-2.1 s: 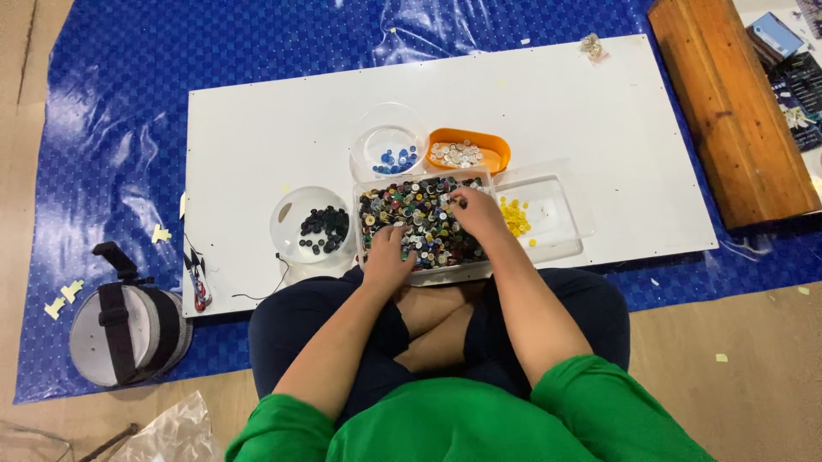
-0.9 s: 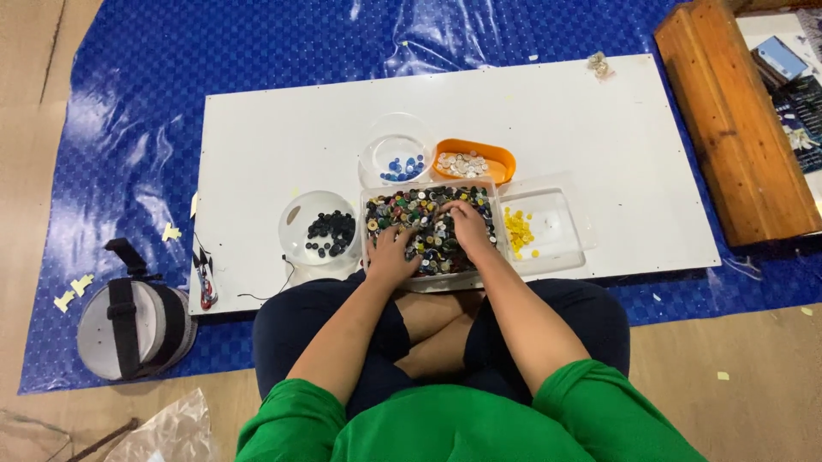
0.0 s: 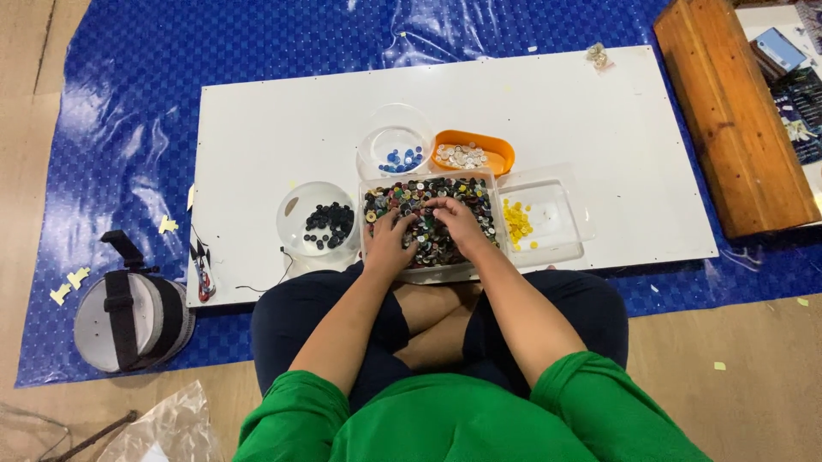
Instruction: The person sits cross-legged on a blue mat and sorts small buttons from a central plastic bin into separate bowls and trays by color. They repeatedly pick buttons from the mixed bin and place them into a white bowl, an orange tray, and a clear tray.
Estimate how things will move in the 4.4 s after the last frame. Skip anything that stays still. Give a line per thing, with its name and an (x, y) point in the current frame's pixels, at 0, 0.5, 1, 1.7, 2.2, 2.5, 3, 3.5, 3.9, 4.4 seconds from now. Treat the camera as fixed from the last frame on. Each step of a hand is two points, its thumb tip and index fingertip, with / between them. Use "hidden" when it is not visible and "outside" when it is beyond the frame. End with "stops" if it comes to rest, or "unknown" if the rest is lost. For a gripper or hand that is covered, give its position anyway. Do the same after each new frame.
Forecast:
small black button: hidden (415, 222) (410, 225) (361, 212) (341, 216) hidden hidden hidden hidden hidden
left hand: (415, 243)/(414, 216) (413, 234)/(413, 219) (413, 228)/(411, 225) (361, 213)/(360, 210) (344, 225)/(341, 220) (360, 213)/(361, 204) (428, 255)/(430, 231) (421, 246)/(419, 218) (422, 248)/(407, 215) (419, 246)/(415, 214)
right hand: (436, 209)/(425, 200) (427, 224)/(423, 216) (420, 233)/(417, 230) (431, 227)/(427, 224) (412, 259)/(416, 216) (418, 253)/(416, 227) (445, 229)/(439, 223) (458, 213)/(459, 200) (445, 218)/(459, 197) (431, 229)/(432, 200)

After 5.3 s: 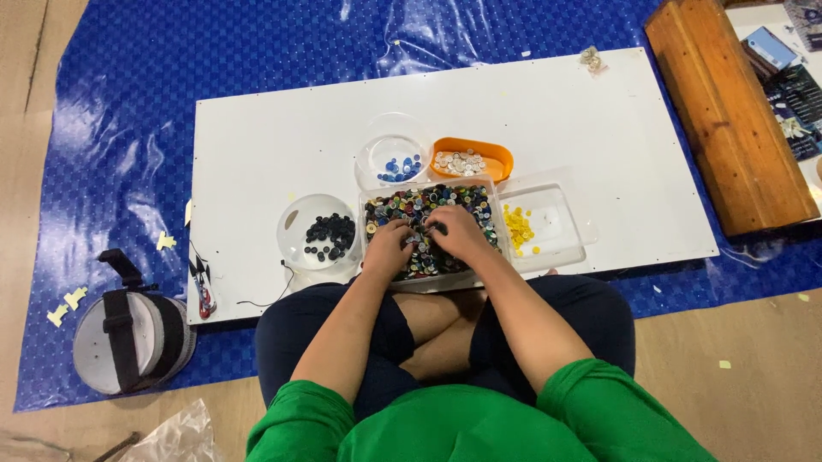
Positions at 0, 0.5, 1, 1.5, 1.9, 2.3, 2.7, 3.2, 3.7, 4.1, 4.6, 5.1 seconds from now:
small white button: hidden hidden hidden hidden hidden (427, 234) (429, 235) (439, 215) (444, 212) (448, 206) (479, 166) hidden
left hand: (411, 245)/(414, 236) (396, 238)/(395, 209) (391, 239)/(394, 210) (392, 237)/(403, 217) (392, 241)/(404, 221) (393, 239)/(404, 219) (394, 239)/(406, 222) (391, 233)/(403, 224) (392, 232)/(403, 226) (392, 234)/(403, 227) (402, 240)/(406, 227) (407, 239)/(406, 224)
right hand: (431, 229)/(426, 225) (418, 242)/(416, 230) (417, 243)/(412, 231) (433, 229)/(429, 230) (434, 233)/(429, 231) (426, 234)/(429, 234) (433, 232)/(431, 237) (440, 210)/(439, 214) (445, 205)/(443, 209) (453, 195)/(450, 204) (491, 156)/(488, 160) (489, 169)/(491, 164)

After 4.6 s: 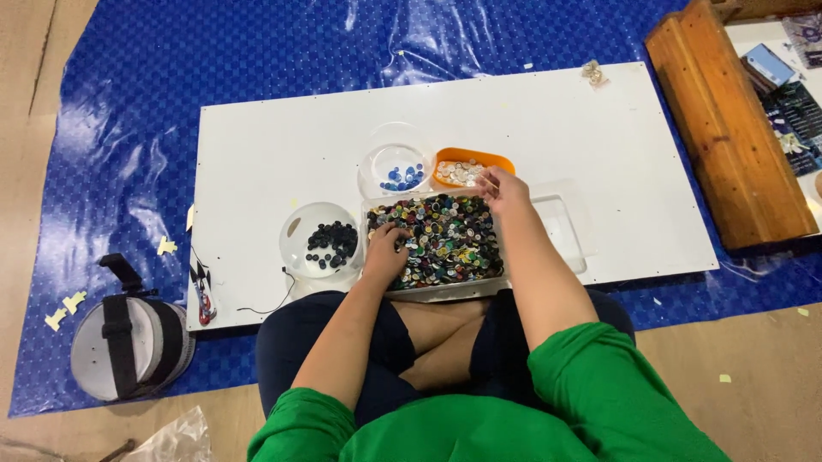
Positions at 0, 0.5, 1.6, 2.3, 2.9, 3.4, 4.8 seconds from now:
left hand: (404, 250)/(408, 237) (409, 249)/(408, 234) (412, 260)/(412, 233) (408, 245)/(408, 226) (416, 256)/(398, 226) (414, 252)/(409, 226) (417, 262)/(403, 227)
right hand: (493, 168)/(490, 172) (492, 181)/(494, 176) (430, 256)/(421, 230) (454, 228)/(466, 201) (427, 239)/(434, 207) (426, 240)/(418, 229) (456, 242)/(449, 225)

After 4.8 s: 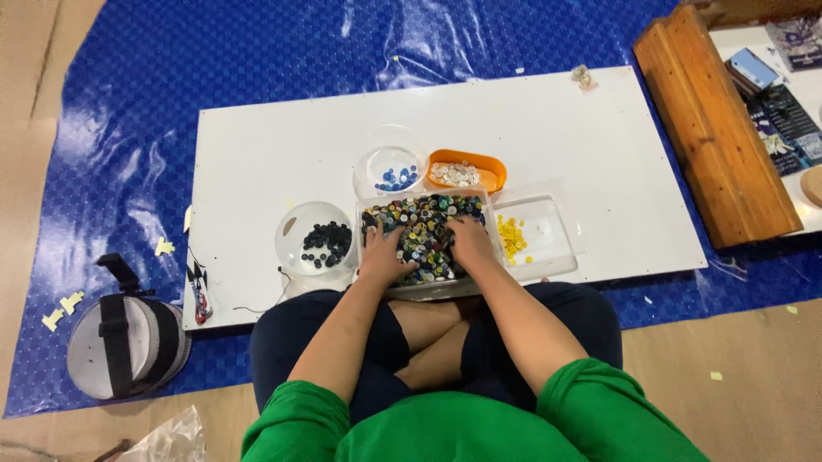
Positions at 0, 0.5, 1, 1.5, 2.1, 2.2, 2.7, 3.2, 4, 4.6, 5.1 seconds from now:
small black button: hidden hidden hidden hidden hidden hidden (415, 243) (322, 230) (323, 232) (332, 233) hidden
left hand: (417, 263)/(403, 229) (398, 253)/(398, 235) (401, 245)/(401, 232) (411, 252)/(414, 245) (412, 253)/(415, 246) (413, 255)/(415, 246) (418, 250)/(418, 245) (334, 235)/(329, 234) (336, 246)/(330, 248) (342, 237)/(333, 246) (350, 229)/(346, 219)
right hand: (455, 244)/(448, 227) (455, 233)/(448, 222) (457, 230)/(449, 221) (454, 222)/(452, 217) (431, 251)/(436, 247) (433, 251)/(437, 249) (424, 239)/(423, 239) (407, 276)/(395, 274) (399, 268)/(389, 254) (385, 287)/(369, 280) (422, 245)/(414, 240)

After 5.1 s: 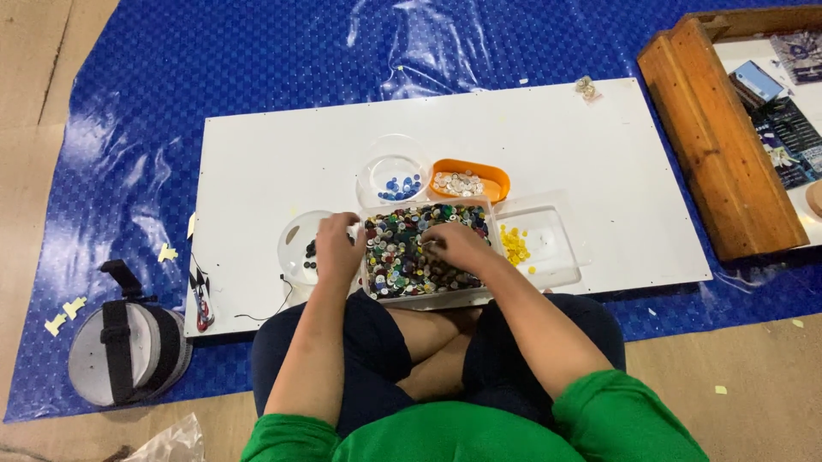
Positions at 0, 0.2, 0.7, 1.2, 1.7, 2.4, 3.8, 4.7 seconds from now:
small white button: hidden hidden hidden (453, 264) (451, 257) (491, 183) hidden hidden
left hand: (361, 231)/(357, 221) (406, 259)/(405, 241) (415, 283)/(414, 277) (420, 284)/(422, 281) (423, 279)/(421, 271) (421, 273)/(434, 253) (454, 248)/(452, 235) (441, 246)/(442, 245)
right hand: (432, 247)/(424, 243) (457, 258)/(450, 247) (453, 273)/(453, 267) (453, 270)/(451, 267) (456, 253)/(464, 274) (489, 186)/(489, 186) (466, 272)/(472, 270) (468, 267)/(467, 267)

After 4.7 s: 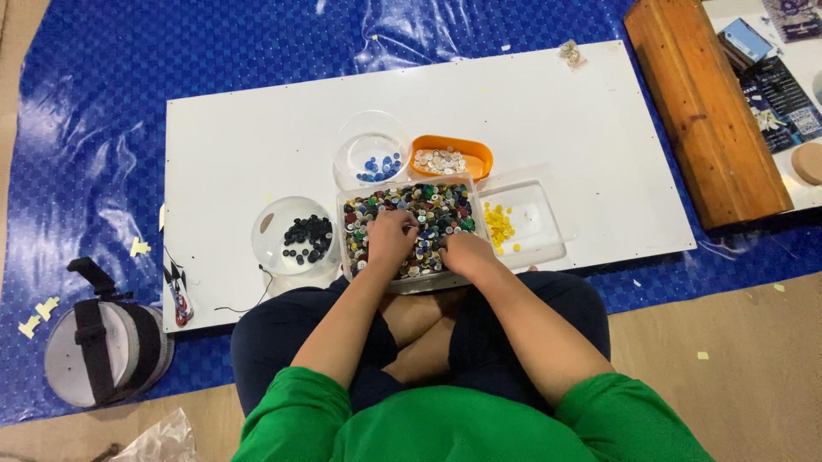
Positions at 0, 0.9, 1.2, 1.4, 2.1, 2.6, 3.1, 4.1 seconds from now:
small black button: (407, 228) (405, 234) (402, 233) (397, 233) (405, 232) (389, 230) (297, 233) hidden
left hand: (414, 228)/(415, 226) (410, 244)/(408, 234) (408, 241)/(403, 234) (404, 242)/(400, 234) (405, 237)/(403, 234) (398, 232)/(398, 229) (299, 245)/(297, 244) (367, 237)/(366, 232)
right hand: (442, 248)/(442, 247) (441, 244)/(444, 244) (439, 246)/(443, 244) (441, 244)/(445, 240) (441, 241)/(445, 237) (440, 229)/(440, 225) (392, 264)/(383, 232) (418, 224)/(409, 220)

